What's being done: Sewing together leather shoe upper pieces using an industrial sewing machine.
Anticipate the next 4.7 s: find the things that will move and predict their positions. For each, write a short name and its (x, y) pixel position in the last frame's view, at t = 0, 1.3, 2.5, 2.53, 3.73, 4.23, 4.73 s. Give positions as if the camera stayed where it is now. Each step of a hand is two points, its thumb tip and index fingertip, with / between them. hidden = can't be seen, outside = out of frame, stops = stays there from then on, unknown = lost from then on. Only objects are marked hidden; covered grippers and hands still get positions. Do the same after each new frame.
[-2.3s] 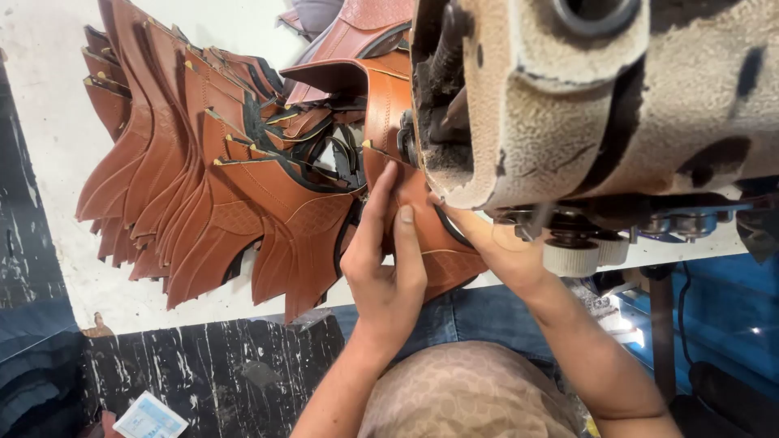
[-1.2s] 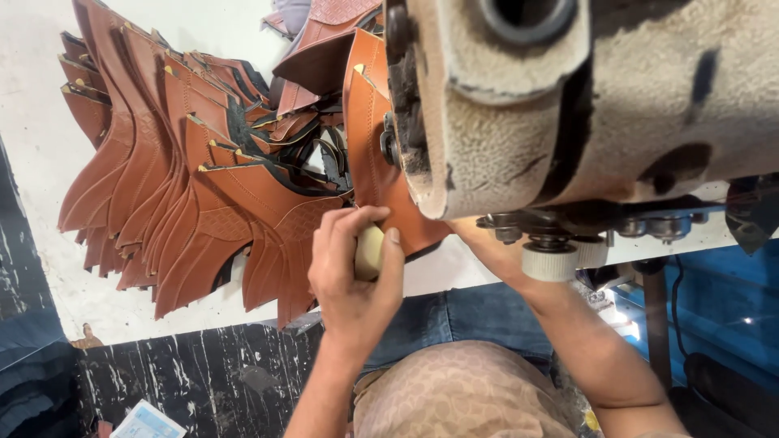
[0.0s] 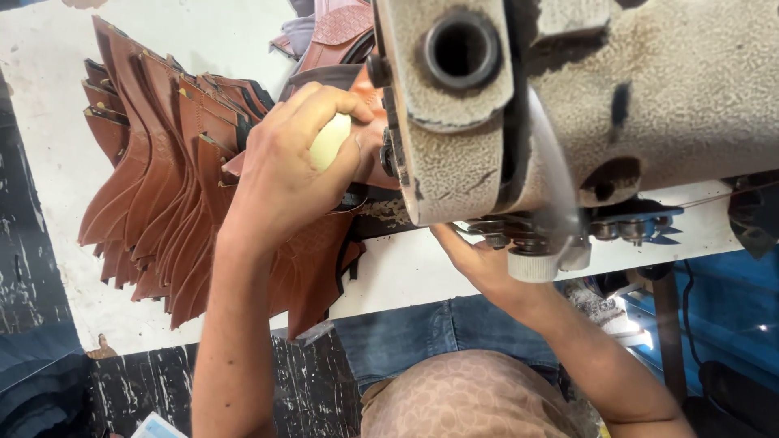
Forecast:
brown leather shoe upper: (368, 140) (342, 196) (364, 132) (361, 132) (320, 67) stops
brown leather shoe upper: hidden hidden hidden hidden (381, 191) (381, 185) (366, 171)
left hand: (373, 135)/(362, 116) (370, 229)/(362, 213) (378, 218)/(351, 175) (376, 217)/(351, 173) (410, 235)/(389, 235) (385, 228)/(369, 206) (359, 177)/(360, 138)
right hand: (464, 218)/(443, 187) (428, 218)/(418, 186) (521, 241)/(519, 225) (523, 239)/(524, 223) (473, 199)/(448, 171) (444, 218)/(444, 182) (434, 215)/(436, 169)

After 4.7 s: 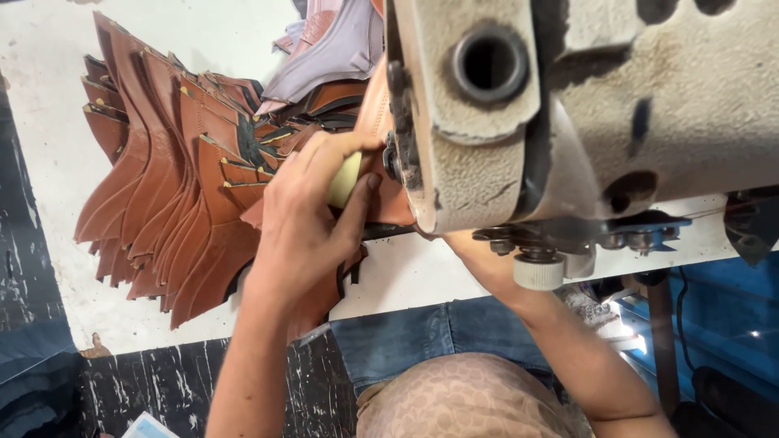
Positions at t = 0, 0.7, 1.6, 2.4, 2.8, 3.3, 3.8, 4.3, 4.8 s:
brown leather shoe upper: (377, 170) (350, 126) (357, 196) (370, 143) (381, 123) (327, 71) stops
brown leather shoe upper: hidden hidden hidden hidden hidden (474, 264) (410, 245) (387, 203) (384, 189)
left hand: (366, 176)/(368, 137) (348, 149)/(346, 122) (385, 230)/(352, 206) (395, 243)/(360, 200) (378, 204)/(356, 154) (379, 228)/(363, 189) (390, 225)/(370, 179) (412, 242)/(394, 250) (374, 218)/(365, 196)
right hand: (438, 215)/(442, 169) (467, 219)/(459, 189) (465, 217)/(437, 186) (480, 224)/(483, 204) (495, 235)/(500, 211) (479, 242)/(480, 210) (473, 201)/(444, 178) (471, 208)/(462, 173) (485, 188)/(465, 158)

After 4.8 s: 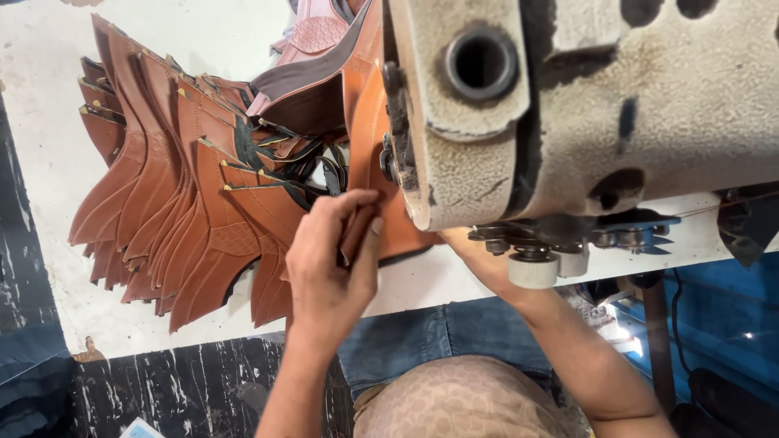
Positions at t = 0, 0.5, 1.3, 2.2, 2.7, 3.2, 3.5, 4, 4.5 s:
brown leather shoe upper: (383, 189) (377, 163) (337, 151) (351, 183) (354, 143) (357, 105) (366, 96) (373, 89) (368, 98)
purple thread snips: hidden hidden hidden (632, 246) (632, 246) (632, 246) (632, 246) (641, 236) (634, 222)
left hand: (373, 217)/(364, 194) (364, 159)/(371, 134) (339, 184)/(331, 175) (370, 223)/(350, 192) (404, 260)/(353, 217) (373, 219)/(344, 174) (372, 197)/(347, 147) (381, 192)/(355, 145) (350, 24)/(343, 11)
right hand: (483, 188)/(464, 158) (433, 232)/(427, 195) (493, 219)/(476, 203) (428, 212)/(424, 191) (485, 187)/(452, 161) (434, 220)/(428, 192) (512, 238)/(516, 224) (607, 237)/(616, 211) (606, 227)/(609, 210)

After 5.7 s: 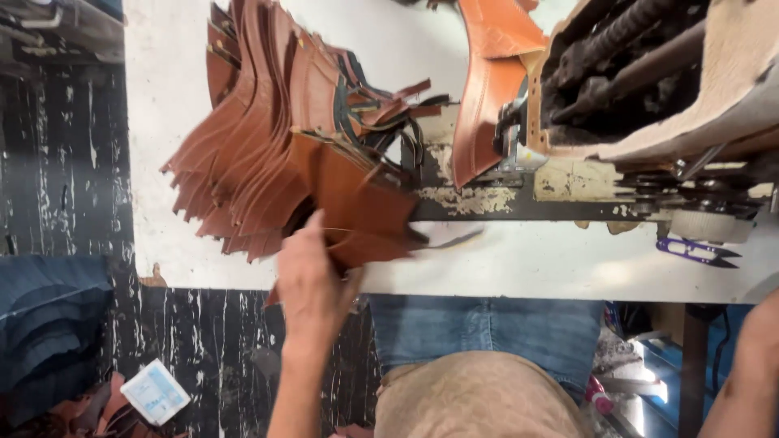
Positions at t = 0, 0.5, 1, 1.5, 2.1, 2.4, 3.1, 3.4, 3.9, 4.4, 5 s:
brown leather shoe upper: hidden hidden hidden hidden hidden hidden (526, 222) (525, 211) (513, 172) (522, 145) (531, 105)
bunch of brown leather uppers: (347, 207) (315, 130) (326, 135) (539, 284) (607, 268) (564, 272) stops
left hand: (359, 264)/(321, 213) (323, 213)/(272, 166) (357, 223)/(288, 168) (538, 362)/(521, 297) (607, 249)/(585, 221) (579, 255)/(564, 220) (514, 200)/(505, 153) (509, 181)/(509, 142) (512, 218)/(510, 211) (518, 173)/(518, 154) (545, 93)/(560, 66)
right hand: (738, 281)/(732, 267) (471, 274)/(461, 267) (441, 269)/(429, 247) (550, 352)/(544, 332) (658, 212)/(672, 198) (614, 205)/(633, 178) (541, 188)/(534, 177) (551, 182)/(534, 193) (553, 184)/(537, 180) (560, 179)/(557, 160) (556, 186)/(551, 153)

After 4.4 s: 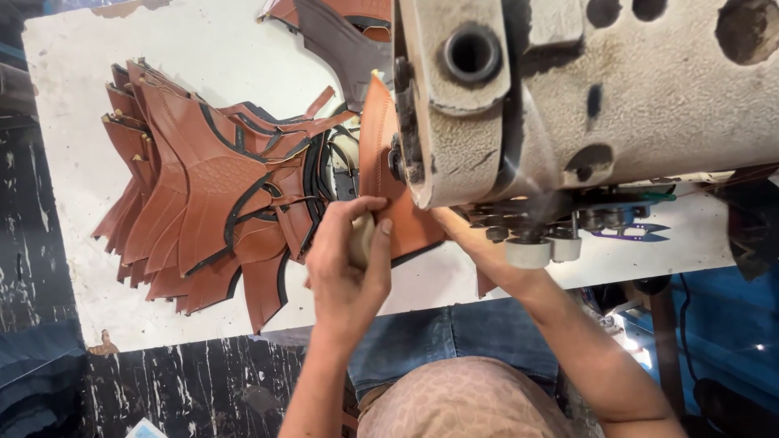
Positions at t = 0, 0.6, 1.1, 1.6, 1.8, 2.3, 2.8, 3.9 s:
brown leather shoe upper: (389, 189) (389, 144) (377, 120) (355, 115) (351, 150) (363, 203) (372, 185) (379, 127)
left hand: (384, 220)/(378, 204) (378, 150)/(382, 124) (379, 114)/(374, 93) (346, 151)/(345, 141) (345, 174)/(344, 169) (371, 236)/(367, 227) (412, 251)/(393, 218) (378, 194)/(361, 146)
right hand: (440, 210)/(436, 191) (441, 215)/(434, 182) (454, 222)/(439, 185) (479, 232)/(472, 206) (479, 242)/(473, 204) (422, 222)/(421, 194) (429, 208)/(422, 204) (507, 242)/(512, 219)

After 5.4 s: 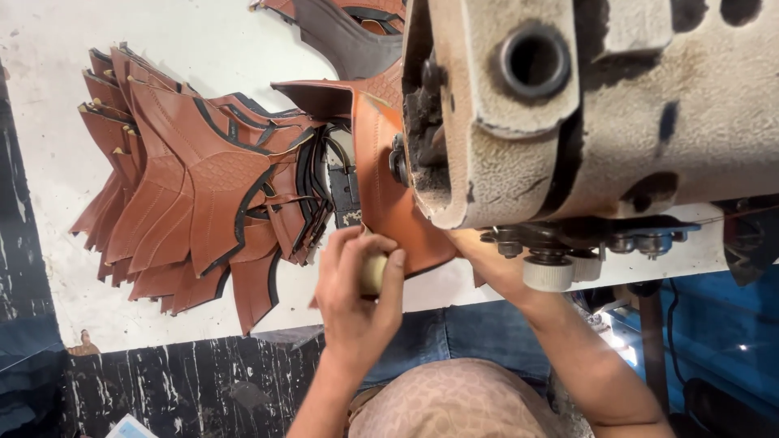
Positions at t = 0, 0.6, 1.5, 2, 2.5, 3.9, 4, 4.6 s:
brown leather shoe upper: (396, 201) (380, 174) (338, 157) (358, 198) (365, 165) (380, 63) stops
brown leather shoe upper: hidden hidden hidden hidden hidden (408, 240) (411, 233) (392, 194)
left hand: (395, 254)/(385, 244) (366, 176)/(370, 151) (347, 199)/(340, 191) (383, 233)/(374, 224) (410, 268)/(363, 224) (388, 218)/(373, 174) (386, 211)/(375, 166) (388, 250)/(385, 230)
right hand: (452, 225)/(436, 214) (480, 199)/(453, 175) (484, 234)/(475, 206) (432, 219)/(429, 193) (426, 213)/(425, 166) (493, 173)/(462, 148) (500, 165)/(454, 142) (485, 193)/(449, 176)

